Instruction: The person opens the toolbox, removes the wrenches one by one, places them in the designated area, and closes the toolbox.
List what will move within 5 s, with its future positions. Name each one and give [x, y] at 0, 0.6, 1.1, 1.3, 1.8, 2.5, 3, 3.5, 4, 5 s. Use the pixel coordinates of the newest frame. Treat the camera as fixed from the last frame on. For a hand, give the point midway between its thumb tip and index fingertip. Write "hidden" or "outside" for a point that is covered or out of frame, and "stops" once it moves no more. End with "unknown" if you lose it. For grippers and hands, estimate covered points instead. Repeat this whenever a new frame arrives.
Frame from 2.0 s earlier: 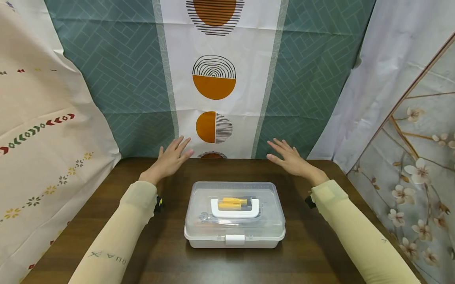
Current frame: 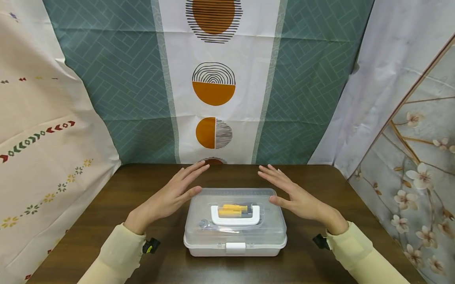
left hand: [202, 178] [208, 199] [216, 217] [216, 220] [216, 226] [216, 230] stops
right hand: [262, 186] [258, 196] [256, 206] [255, 206] [250, 217] [246, 226] [243, 234] [236, 241] [233, 242] [229, 251]

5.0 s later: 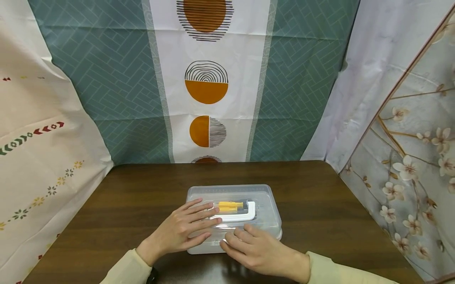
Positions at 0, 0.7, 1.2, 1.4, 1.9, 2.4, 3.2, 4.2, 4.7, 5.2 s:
right hand: [226, 247] [221, 255] [222, 254] [222, 253] [222, 254] [222, 254] [226, 257] [224, 262] [228, 265] [230, 268]

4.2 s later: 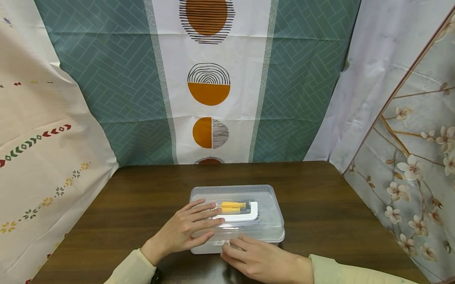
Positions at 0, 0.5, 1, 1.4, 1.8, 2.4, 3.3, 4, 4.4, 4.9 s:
right hand: [227, 261] [231, 265] [233, 268] [233, 268] [232, 267] [232, 267] [245, 231] [257, 217] [259, 219] [258, 221]

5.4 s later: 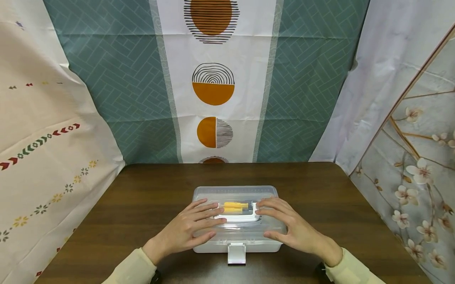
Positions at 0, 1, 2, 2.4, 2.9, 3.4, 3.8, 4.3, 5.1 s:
left hand: [218, 227] [213, 224] [212, 213] [212, 218] [212, 220] [212, 214] [211, 212] [202, 201] [184, 197]
right hand: [258, 225] [257, 224] [257, 211] [258, 207] [258, 205] [259, 222] [261, 216] [261, 212] [261, 208]

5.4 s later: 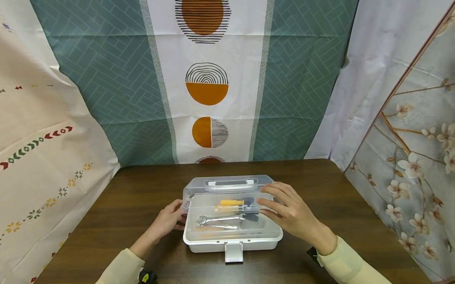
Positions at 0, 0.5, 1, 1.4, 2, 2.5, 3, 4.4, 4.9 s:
white plastic toolbox with clear lid: [232, 214] [232, 214] [232, 213] [232, 211] [232, 208] [233, 207] stops
right hand: [257, 207] [256, 206] [255, 196] [254, 188] [255, 177] [254, 170] [254, 169] [269, 156] [270, 162]

